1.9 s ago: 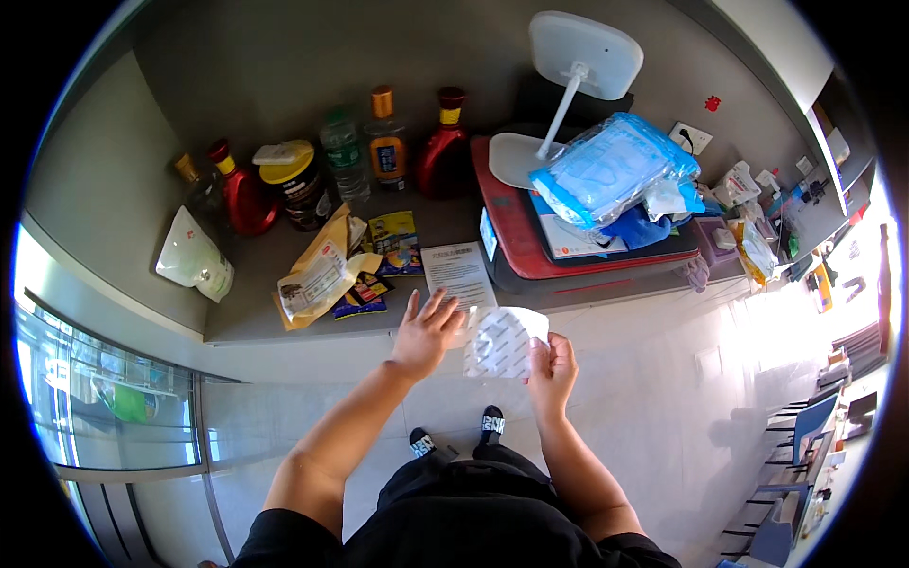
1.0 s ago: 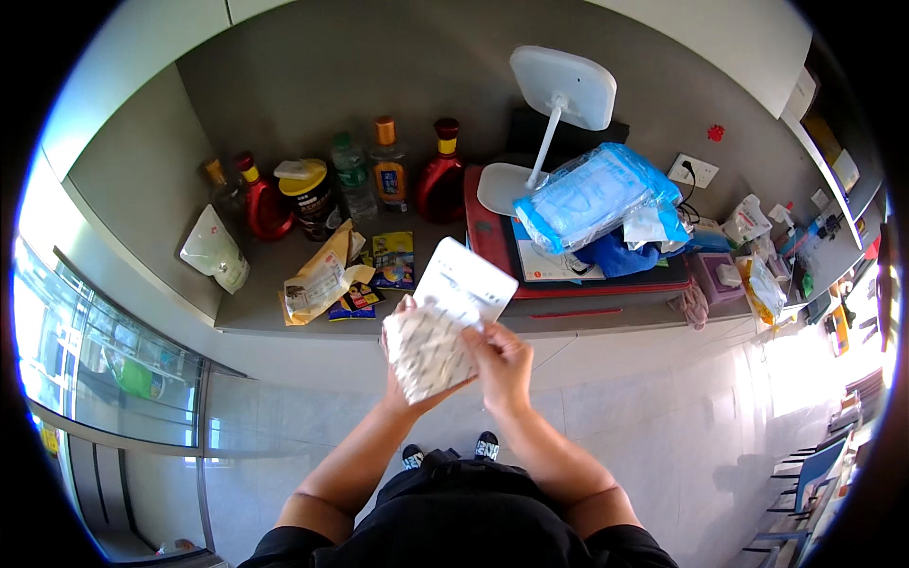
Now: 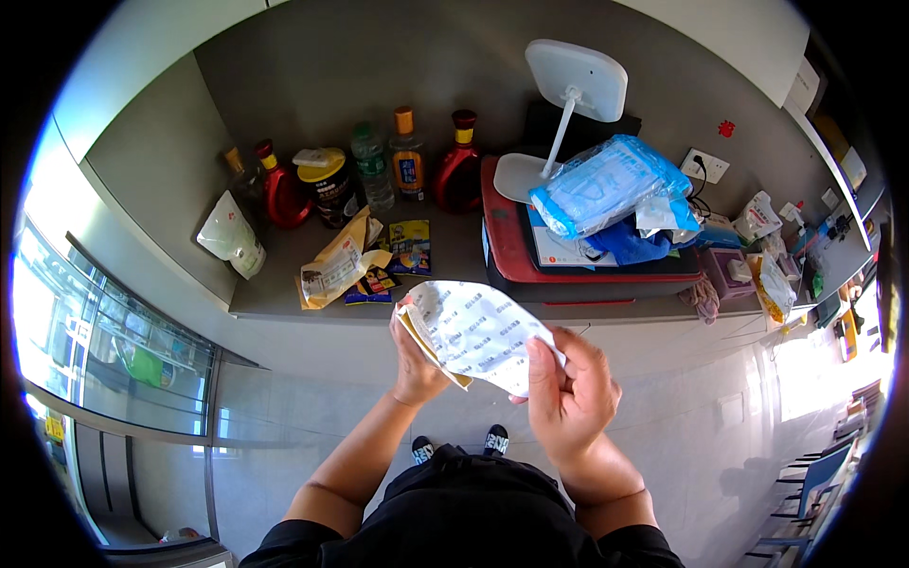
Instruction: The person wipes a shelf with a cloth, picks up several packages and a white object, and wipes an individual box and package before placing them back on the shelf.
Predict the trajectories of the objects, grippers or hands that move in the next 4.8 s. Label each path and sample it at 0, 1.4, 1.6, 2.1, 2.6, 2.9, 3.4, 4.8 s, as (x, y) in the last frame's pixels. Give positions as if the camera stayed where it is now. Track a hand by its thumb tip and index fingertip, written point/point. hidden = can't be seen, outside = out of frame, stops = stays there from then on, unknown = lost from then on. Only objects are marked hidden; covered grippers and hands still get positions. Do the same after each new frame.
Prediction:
white patterned patch sheet: (480, 332) (466, 351) (467, 361) (471, 343) (480, 313) (470, 347) (437, 340) hidden
white printed pouch: (422, 345) (429, 348) (428, 350) (422, 355) (427, 350) (423, 350) (424, 342) (431, 297)
left hand: (468, 362)/(416, 310) (458, 349)/(400, 307) (446, 342)/(404, 305) (447, 328)/(391, 304) (450, 335)/(402, 302) (455, 338)/(394, 298) (464, 342)/(405, 310) (400, 329)/(456, 296)
right hand: (529, 349)/(540, 327) (466, 375)/(469, 353) (459, 377)/(468, 365) (467, 361)/(475, 376) (488, 341)/(484, 333) (499, 372)/(482, 360) (475, 388)/(471, 372) (454, 347)/(485, 275)

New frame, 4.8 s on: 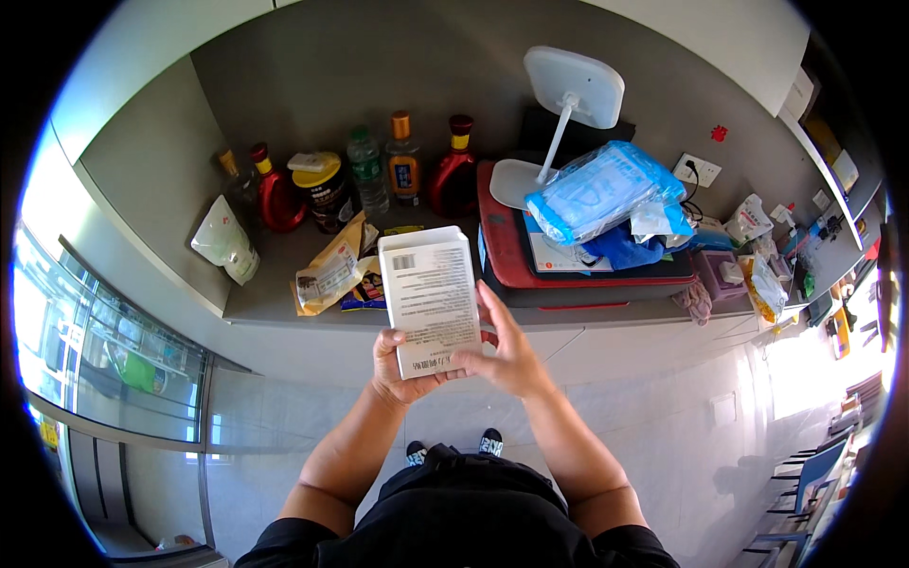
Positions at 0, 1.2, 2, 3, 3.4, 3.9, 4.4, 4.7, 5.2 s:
white printed pouch: (430, 302) (467, 377) (473, 418) (479, 425) (478, 427) (477, 430) (478, 426) (476, 426) (422, 327)
left hand: (400, 335)/(455, 301) (430, 320)/(436, 328) (438, 364)/(432, 360) (454, 370)/(455, 372) (453, 379)/(453, 380) (460, 378)/(454, 380) (456, 385)/(452, 385) (455, 384)/(454, 380) (364, 336)/(391, 330)
right hand: (454, 352)/(484, 281) (493, 313)/(488, 306) (501, 363)/(493, 363) (501, 378)/(496, 376) (502, 390)/(497, 382) (501, 381)/(495, 381) (501, 391)/(499, 383) (498, 389)/(495, 380) (477, 311)/(480, 302)

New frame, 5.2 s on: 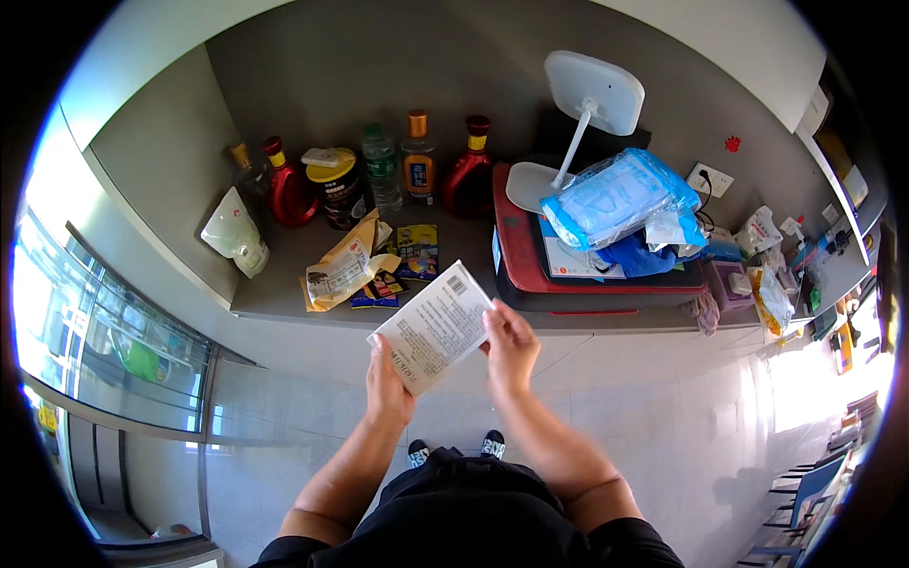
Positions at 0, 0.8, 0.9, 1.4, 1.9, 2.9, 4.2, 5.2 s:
white printed pouch: (433, 328) (439, 297) (442, 290) (452, 290) stops
pink cleaning cloth: (704, 311) (704, 311) (704, 311) (704, 311) (704, 311) (694, 309) (810, 142) (799, 149)
left hand: (373, 335)/(401, 329) (408, 320)/(396, 296) (410, 318)/(402, 295) (417, 323)/(393, 295) (633, 339)/(638, 309) (820, 243)/(829, 234) (827, 185)/(831, 166) (830, 149)/(819, 117)
right hand: (488, 314)/(491, 305) (484, 311)/(489, 309) (480, 310)/(491, 303) (488, 336)/(510, 320) (631, 327)/(646, 311) (704, 292)/(707, 275) (818, 158)/(804, 139) (805, 146)/(798, 136)

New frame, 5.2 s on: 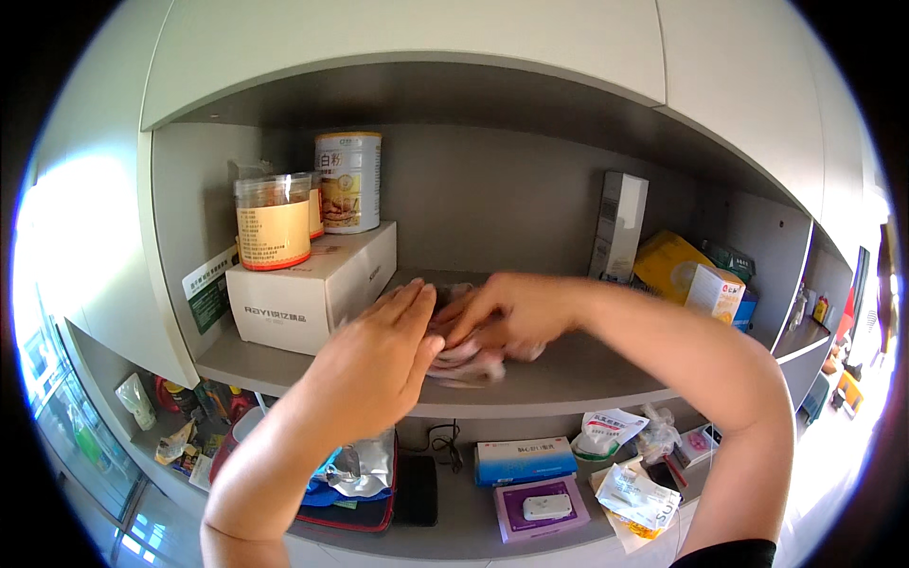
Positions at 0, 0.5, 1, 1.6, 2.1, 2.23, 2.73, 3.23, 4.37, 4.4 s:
pink cleaning cloth: (473, 348) (448, 284) (541, 263) (553, 304) (391, 348) (428, 364) (578, 350) (578, 350) (564, 356) (567, 355)
white cardboard box with jars: (310, 290) (310, 290) (310, 290) (310, 290) (310, 290) (310, 290) (309, 296) (349, 299) (451, 302) (451, 302)
left hand: (435, 339)/(425, 290) (431, 312)/(413, 264) (461, 356)/(442, 279) (454, 336)/(443, 269) (269, 347)/(233, 294) (296, 337)/(234, 290) (258, 291)/(226, 269) (308, 314)/(302, 283) (478, 399)/(458, 342) (482, 406)/(466, 352)
right hand: (478, 338)/(441, 336) (415, 285)/(412, 286) (555, 261)/(533, 244) (540, 309)/(529, 295) (392, 384)/(368, 364) (461, 388)/(434, 375) (354, 345)/(374, 266) (370, 321)/(411, 267) (577, 352)/(583, 350) (579, 352)/(587, 352)

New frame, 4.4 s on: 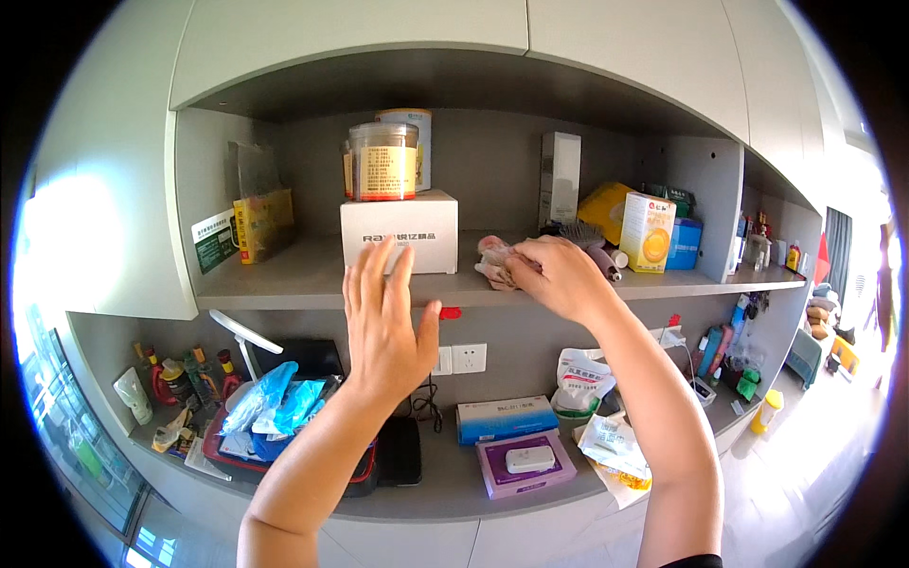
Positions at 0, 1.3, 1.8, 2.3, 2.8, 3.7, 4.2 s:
pink cleaning cloth: (500, 263) (314, 249) (318, 244) (322, 243) (250, 286) (276, 276) (270, 264)
clear plastic bag and yellow box bundle: (261, 212) (261, 212) (261, 212) (261, 212) (261, 212) (284, 192) (238, 180)
left hand: (428, 305)/(406, 247) (257, 316)/(244, 291) (253, 303)/(248, 281) (281, 257)/(279, 227) (202, 200)/(224, 188) (286, 217)/(267, 208) (215, 205)/(201, 183)
right hand: (514, 265)/(526, 270) (342, 275)/(344, 266) (336, 261)/(313, 254) (337, 253)/(335, 249) (263, 299)/(251, 274) (286, 284)/(289, 273) (282, 259)/(280, 251)

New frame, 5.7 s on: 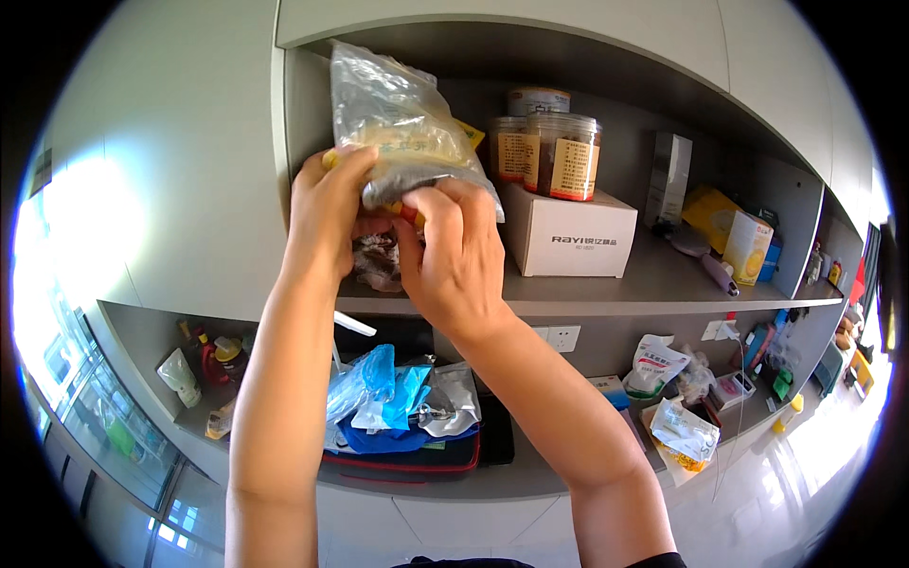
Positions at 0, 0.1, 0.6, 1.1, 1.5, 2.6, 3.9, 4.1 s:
pink cleaning cloth: (376, 260) (376, 260) (376, 260) (376, 260) (376, 260) hidden (412, 248) (397, 254)
clear plastic bag and yellow box bundle: (405, 142) (384, 160) (463, 422) (523, 443) (513, 443) stops
left hand: (370, 144)/(361, 149) (341, 170)/(334, 165) (439, 468)/(416, 436) (523, 478)/(508, 466) (513, 471)/(503, 447) (403, 243)/(407, 242) (380, 245)/(394, 233) (390, 203)/(402, 191)
right hand: (414, 220)/(412, 192) (403, 256)/(395, 230) (481, 498)/(470, 499) (540, 495)/(542, 474) (533, 465)/(530, 438) (438, 248)/(430, 240) (413, 260)/(407, 222) (414, 262)/(404, 237)

